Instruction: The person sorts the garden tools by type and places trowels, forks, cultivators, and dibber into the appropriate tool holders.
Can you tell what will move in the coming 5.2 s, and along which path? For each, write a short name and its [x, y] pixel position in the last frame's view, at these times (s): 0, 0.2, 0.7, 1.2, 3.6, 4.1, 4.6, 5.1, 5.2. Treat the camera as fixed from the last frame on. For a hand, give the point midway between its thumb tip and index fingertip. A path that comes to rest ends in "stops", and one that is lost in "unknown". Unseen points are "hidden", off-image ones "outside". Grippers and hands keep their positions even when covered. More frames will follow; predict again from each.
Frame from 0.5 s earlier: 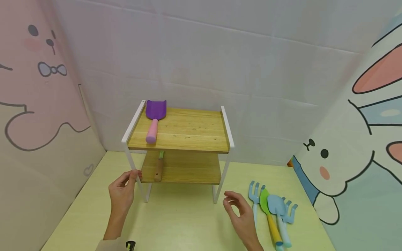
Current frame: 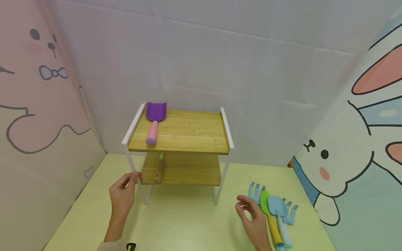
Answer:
light blue trowel: [280, 218] [280, 218] [280, 218] [280, 218] hidden [273, 215] [270, 210] [266, 205] [265, 205]
right hand: [236, 201] [242, 203] [256, 206] [269, 210] unknown

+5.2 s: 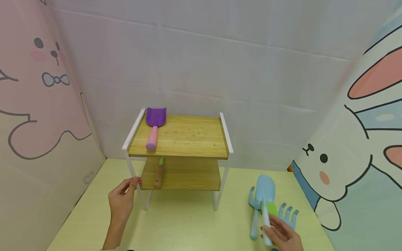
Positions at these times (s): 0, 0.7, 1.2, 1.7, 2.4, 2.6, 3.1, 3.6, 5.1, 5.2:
light blue trowel: [265, 208] [255, 207] [249, 206] [241, 203] [226, 195] [222, 191] [211, 182] [203, 173] [191, 141] [190, 141]
right hand: [264, 219] [253, 217] [247, 218] [240, 216] [227, 208] [224, 206] [214, 198] [206, 189] [191, 154] [191, 153]

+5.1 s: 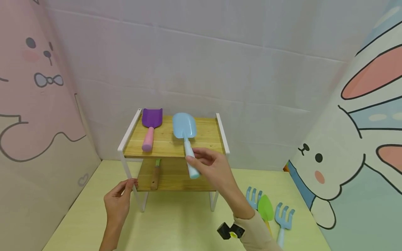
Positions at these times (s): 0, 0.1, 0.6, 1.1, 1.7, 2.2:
light blue trowel: [187, 142] [186, 141] [185, 139] [183, 136] [182, 133] [179, 131]
right hand: [188, 155] [187, 154] [184, 147] [182, 143] [180, 140] [179, 139]

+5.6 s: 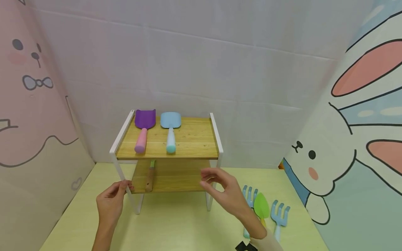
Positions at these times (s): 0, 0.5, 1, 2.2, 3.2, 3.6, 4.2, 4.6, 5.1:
green trowel with yellow handle: [263, 220] [263, 220] [263, 220] [263, 220] [263, 220] [263, 220] [257, 219] [256, 221] [255, 224]
right hand: [200, 179] [213, 186] [222, 192] [247, 204] [263, 218] [265, 224] [260, 228] [259, 229] [258, 233]

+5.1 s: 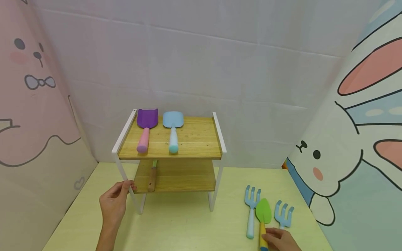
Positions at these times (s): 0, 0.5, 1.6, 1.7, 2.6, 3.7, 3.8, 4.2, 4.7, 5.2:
green trowel with yellow handle: [263, 224] [262, 226] hidden hidden [256, 213] [251, 205] [250, 204] [245, 201] [236, 196] [226, 189]

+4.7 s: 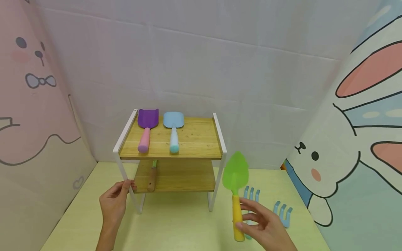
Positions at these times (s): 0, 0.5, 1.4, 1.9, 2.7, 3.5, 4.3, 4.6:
green trowel with yellow handle: [236, 196] [227, 189] [215, 169] [208, 160] [204, 147] [203, 140] [202, 134] [203, 133]
right hand: [235, 210] [227, 204] [216, 185] [210, 176] [206, 160] [204, 150] [201, 139] [201, 138]

